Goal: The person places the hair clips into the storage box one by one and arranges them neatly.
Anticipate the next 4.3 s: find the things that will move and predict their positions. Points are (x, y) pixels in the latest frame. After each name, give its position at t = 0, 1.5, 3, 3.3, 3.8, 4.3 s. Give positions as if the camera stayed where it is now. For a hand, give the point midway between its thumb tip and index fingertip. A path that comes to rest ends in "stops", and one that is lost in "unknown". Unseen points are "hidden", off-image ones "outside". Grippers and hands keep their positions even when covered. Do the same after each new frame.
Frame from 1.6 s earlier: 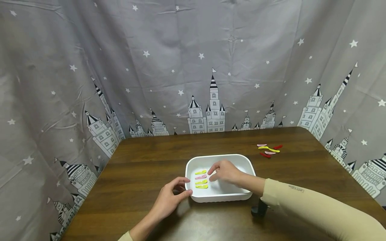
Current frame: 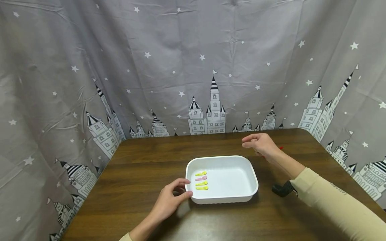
right hand: (235, 143) (263, 152) (262, 158) stops

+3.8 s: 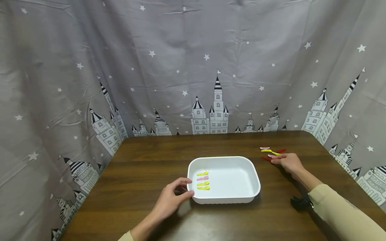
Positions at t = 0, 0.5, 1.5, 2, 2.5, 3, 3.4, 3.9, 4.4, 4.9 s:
red hair clip: (268, 159) (269, 159) (265, 148) (259, 146) (251, 147) (243, 149) (235, 152) (226, 158) (220, 163) (217, 168)
right hand: (264, 160) (264, 159) (260, 150) (254, 147) (247, 148) (239, 150) (232, 153) (223, 158) (217, 163) (214, 168)

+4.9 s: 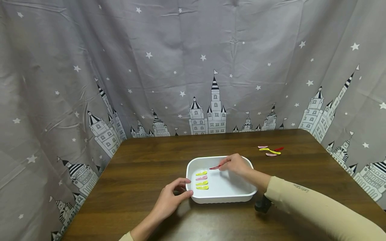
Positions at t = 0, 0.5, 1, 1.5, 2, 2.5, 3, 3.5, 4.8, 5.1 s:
right hand: (212, 167) (211, 170) (211, 173) (211, 173) (210, 173) (211, 173) (212, 173) (214, 168) (238, 147) (243, 146)

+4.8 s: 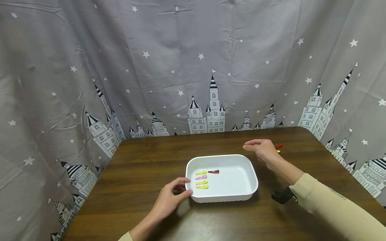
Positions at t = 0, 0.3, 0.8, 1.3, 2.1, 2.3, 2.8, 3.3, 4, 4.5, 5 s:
right hand: (237, 146) (242, 145) (250, 145) (256, 147) (257, 152) (257, 153) (258, 154) (264, 153) (265, 156) stops

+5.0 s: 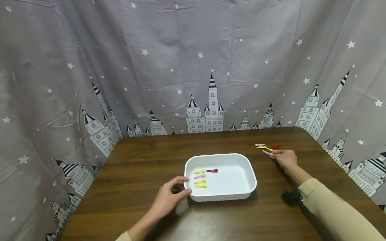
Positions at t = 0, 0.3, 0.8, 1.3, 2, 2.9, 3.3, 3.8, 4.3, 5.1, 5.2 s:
pink hair clip: (268, 153) (268, 154) (267, 154) (266, 154) (266, 151) (252, 144) (246, 145) (239, 148) (229, 152) (217, 163) (216, 164)
right hand: (263, 156) (263, 156) (262, 156) (262, 156) (261, 152) (249, 145) (243, 146) (235, 148) (227, 152) (212, 163) (211, 164)

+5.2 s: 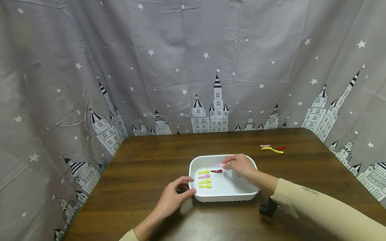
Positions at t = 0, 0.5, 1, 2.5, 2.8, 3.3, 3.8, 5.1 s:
pink hair clip: (220, 165) (218, 171) (217, 175) stops
right hand: (216, 165) (214, 170) (214, 173) (214, 175) (214, 170) (223, 156) (246, 143) (274, 152)

